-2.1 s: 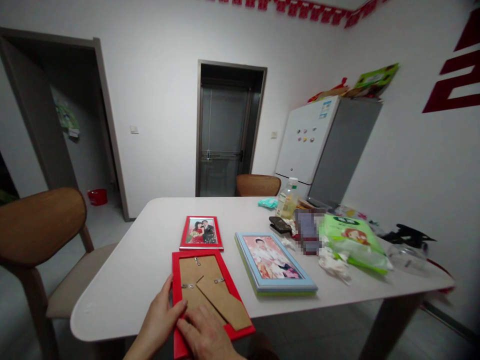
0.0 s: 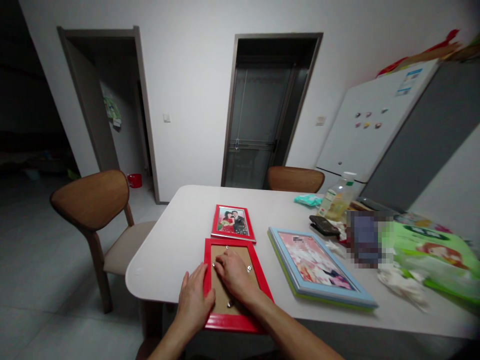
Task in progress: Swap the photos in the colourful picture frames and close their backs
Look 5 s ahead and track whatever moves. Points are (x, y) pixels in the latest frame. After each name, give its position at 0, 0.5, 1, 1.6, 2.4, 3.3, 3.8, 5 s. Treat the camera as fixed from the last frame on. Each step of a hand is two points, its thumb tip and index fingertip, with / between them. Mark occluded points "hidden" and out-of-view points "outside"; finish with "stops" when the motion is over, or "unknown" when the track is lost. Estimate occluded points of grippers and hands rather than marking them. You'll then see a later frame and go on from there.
red picture frame: (235, 283) (236, 283) (240, 284) (240, 282) (243, 279) (246, 283) stops
brown backing board with stand: (234, 280) (234, 281) (241, 282) (184, 272) (174, 277) stops
purple wedding photo: hidden hidden hidden (237, 279) (238, 268) (209, 277) (206, 263) (246, 276)
left hand: (209, 289)/(208, 265) (209, 289)/(207, 265) (214, 283)/(208, 265) (171, 262)/(171, 267) (260, 308)/(263, 275) (189, 302)/(189, 276) (200, 302)/(216, 268) (228, 318)/(234, 289)
right hand: (219, 261)/(218, 264) (230, 258)/(228, 251) (243, 281)/(236, 270) (254, 273)/(253, 259) (258, 262)/(260, 240) (262, 271)/(258, 256) (221, 261)/(224, 236) (261, 262)/(250, 250)

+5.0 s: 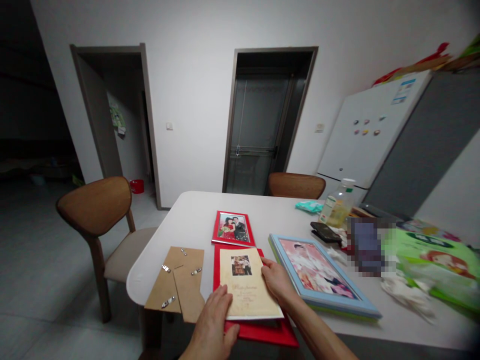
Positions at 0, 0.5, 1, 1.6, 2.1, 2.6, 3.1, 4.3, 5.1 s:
red picture frame: (250, 293) (249, 293) (250, 287) (250, 287) (247, 289) (247, 287) (245, 286) (245, 289) (242, 280)
brown backing board with stand: (178, 282) (178, 282) (182, 282) (227, 279) (253, 286) (251, 286) (247, 283) (243, 289) (263, 280)
purple wedding photo: (247, 283) (247, 285) (248, 286) (254, 265) hidden hidden hidden hidden hidden
left hand: (228, 327)/(234, 297) (234, 324)/(239, 309) (165, 317)/(171, 284) (217, 318)/(221, 289) (236, 320)/(238, 301) (245, 341)/(237, 299) (245, 340)/(236, 304) (242, 346)/(235, 302) (242, 310)/(253, 299)
right hand: (261, 270)/(250, 257) (261, 271)/(257, 269) (212, 292)/(208, 280) (252, 311)/(238, 287) (264, 314)/(252, 295) (263, 283)/(258, 281) (251, 312)/(242, 310) (236, 259)/(235, 261) (278, 261)/(272, 260)

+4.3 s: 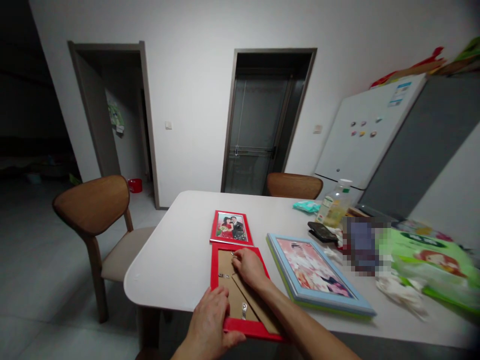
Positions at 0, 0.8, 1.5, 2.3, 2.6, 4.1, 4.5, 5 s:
red picture frame: (243, 288) (240, 279) (322, 262) (318, 268) stops
brown backing board with stand: (241, 287) (242, 277) hidden hidden hidden hidden hidden hidden
red picture frame with silver edge: (231, 227) (231, 227) (231, 227) (232, 235) (232, 262) (231, 276) stops
photo of couple in red dress and dark suit: (231, 226) (231, 226) (231, 226) (232, 233) (232, 259) hidden hidden hidden
left hand: (239, 344)/(232, 301) (239, 308)/(250, 297) (305, 279)/(288, 257) (245, 269)/(239, 249) (237, 301)/(240, 283) (212, 312)/(213, 286) (218, 316)/(217, 297) (217, 320)/(216, 299)
right hand: (234, 258)/(233, 260) (275, 259)/(270, 259) (332, 253)/(326, 255) (255, 274)/(252, 259) (255, 275)/(254, 262) (237, 294)/(225, 276) (233, 285)/(228, 280) (249, 267)/(243, 267)

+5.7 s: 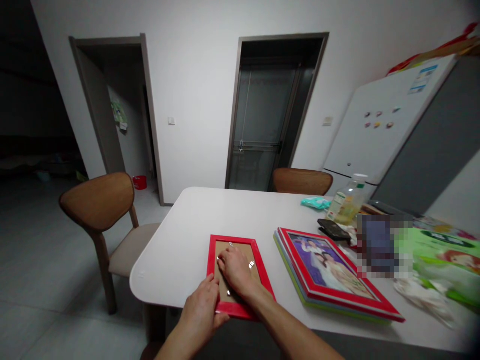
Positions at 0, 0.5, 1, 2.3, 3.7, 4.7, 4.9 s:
brown backing board with stand: (237, 273) (237, 275) (238, 275) (187, 269) (179, 269) stops
photo of couple in red dress and dark suit: hidden hidden hidden (241, 272) (205, 268) (212, 239) (230, 256)
left hand: (225, 319)/(223, 286) (224, 319)/(222, 284) (223, 319)/(221, 284) (177, 268)/(176, 255) (184, 280)/(182, 264) (208, 262)/(210, 246) (217, 264)/(215, 250)
right hand: (220, 259)/(221, 263) (233, 248)/(232, 247) (237, 273)/(238, 264) (264, 268)/(264, 248) (263, 270)/(261, 257) (228, 247)/(227, 240) (246, 256)/(239, 244)

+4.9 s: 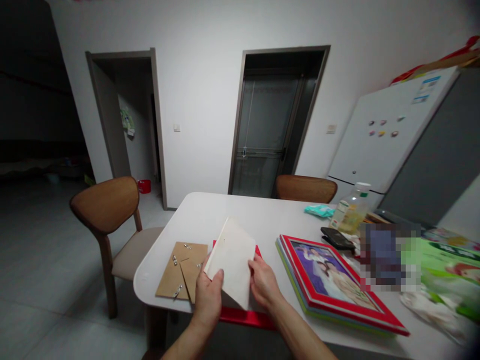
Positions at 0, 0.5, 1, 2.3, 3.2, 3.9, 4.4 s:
red picture frame with silver edge: (245, 290) (245, 290) (241, 282) (241, 278) (239, 281) stops
brown backing board with stand: (183, 271) (183, 271) (183, 271) (240, 274) (239, 278) (235, 276) (235, 278)
photo of couple in red dress and dark suit: (232, 261) (242, 276) (240, 278) hidden hidden hidden hidden
left hand: (218, 267)/(217, 254) (228, 305)/(231, 281) (214, 306)/(216, 280) (235, 305)/(237, 288) (239, 329)/(232, 285) (240, 325)/(233, 287) (239, 325)/(232, 293)
right hand: (247, 261)/(241, 250) (258, 266)/(249, 258) (249, 266)/(252, 257) (260, 299)/(253, 283) (257, 289)/(251, 280) (245, 305)/(235, 297) (242, 319)/(233, 308)

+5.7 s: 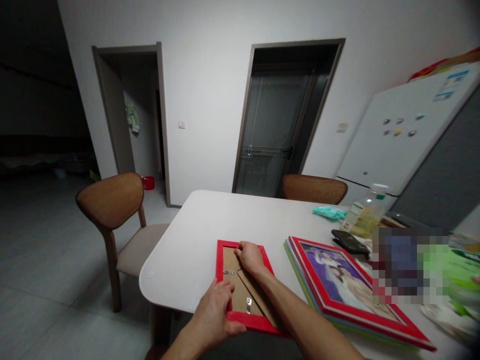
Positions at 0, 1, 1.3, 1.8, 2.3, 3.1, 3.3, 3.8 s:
red picture frame: (349, 285) (349, 285) (349, 285) (344, 312) (250, 243) (258, 246) stops
red picture frame with silver edge: (247, 284) (317, 260) (369, 272) (349, 271) (253, 219) (261, 226) stops
photo of couple in red dress and dark suit: hidden (321, 253) (368, 269) (347, 268) (254, 218) (261, 222) stops
stacked blue and green picture frames: (309, 292) (309, 292) (309, 292) (337, 316) (251, 247) (258, 251) stops
left hand: (243, 336)/(237, 304) (301, 270)/(273, 242) (332, 290)/(310, 267) (313, 313)/(299, 271) (233, 241)/(230, 223) (233, 218)/(222, 206) (257, 198)/(237, 175) (236, 179)/(251, 202)
right hand: (238, 248)/(238, 251) (312, 264)/(300, 250) (374, 269)/(365, 254) (380, 290)/(357, 279) (265, 231)/(258, 228) (270, 210)/(277, 194) (274, 199)/(289, 170) (287, 188)/(271, 204)

